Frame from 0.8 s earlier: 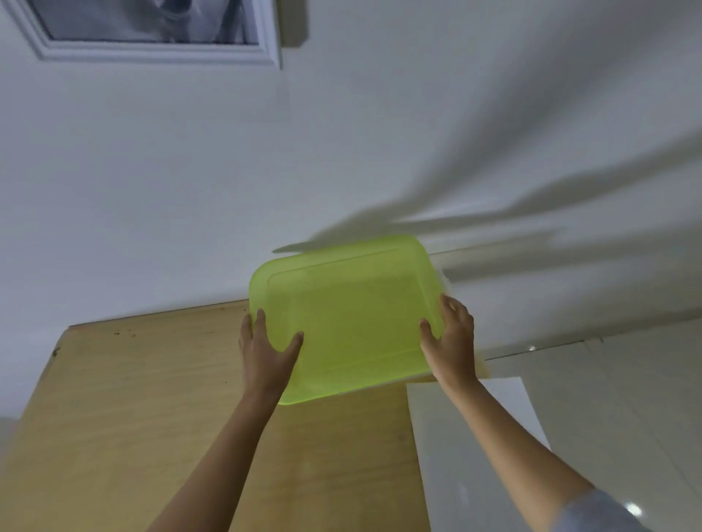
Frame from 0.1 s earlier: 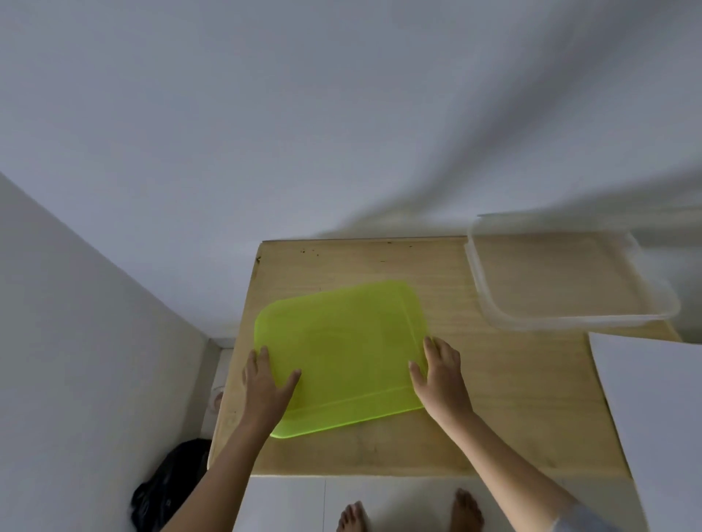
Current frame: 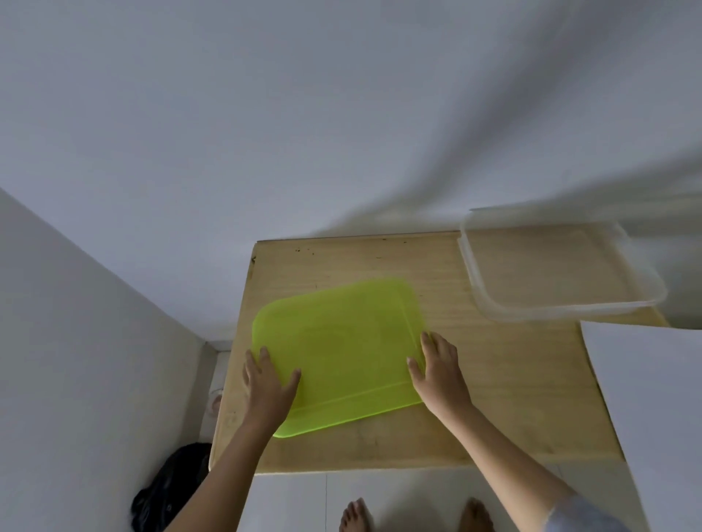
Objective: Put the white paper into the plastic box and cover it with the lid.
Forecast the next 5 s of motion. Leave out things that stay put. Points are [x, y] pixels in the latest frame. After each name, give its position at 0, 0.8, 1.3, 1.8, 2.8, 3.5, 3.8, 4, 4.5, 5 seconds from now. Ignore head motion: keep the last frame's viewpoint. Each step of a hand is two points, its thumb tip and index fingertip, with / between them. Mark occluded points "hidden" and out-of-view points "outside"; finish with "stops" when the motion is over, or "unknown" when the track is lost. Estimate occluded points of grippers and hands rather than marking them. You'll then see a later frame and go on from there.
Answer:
green plastic lid: [340, 355] [363, 350] stops
white paper sheet: [660, 422] [660, 422] [660, 451] [651, 461] [668, 480] [671, 480] [672, 472] [671, 470] [658, 459] outside
left hand: [297, 369]/[260, 346] [667, 376]/[659, 342] [644, 385]/[617, 340] [625, 406]/[587, 362] [624, 424]/[583, 374] [638, 432]/[591, 369] [653, 431]/[600, 364] [662, 417]/[613, 355] [646, 412]/[624, 366] [688, 390]/[663, 336]
right hand: [411, 355]/[425, 329] outside outside outside outside outside outside outside outside outside

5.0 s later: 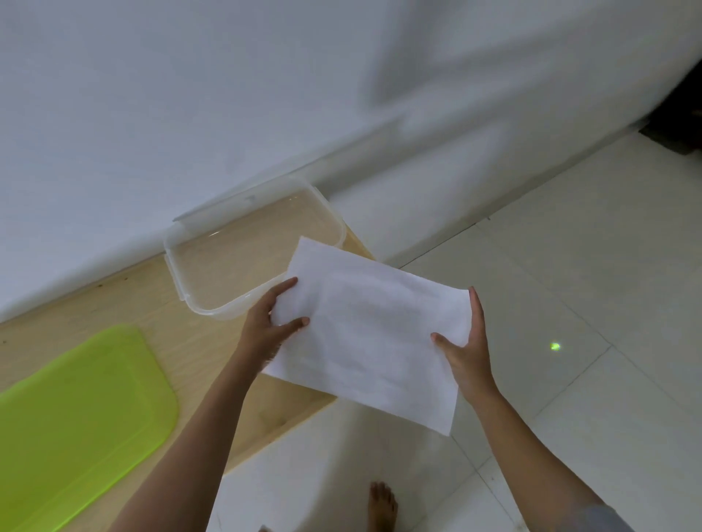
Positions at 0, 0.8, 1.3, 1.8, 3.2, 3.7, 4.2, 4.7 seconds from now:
green plastic lid: [71, 431] [71, 431] [71, 431] [71, 431] [71, 431] [66, 445] [79, 353] [245, 246]
white paper sheet: [371, 333] [265, 233] [265, 242] [271, 247] [284, 246] [284, 246] [284, 246] hidden
left hand: [311, 319]/[298, 279] [205, 248]/[176, 229] [205, 253]/[175, 239] [213, 264]/[188, 254] outside outside outside [190, 265]/[145, 270]
right hand: [432, 334]/[468, 285] [302, 191]/[298, 139] [297, 199]/[288, 156] [301, 200]/[297, 167] [113, 303]/[97, 278] [118, 397]/[141, 355] [135, 311]/[149, 273] [290, 217]/[303, 194]

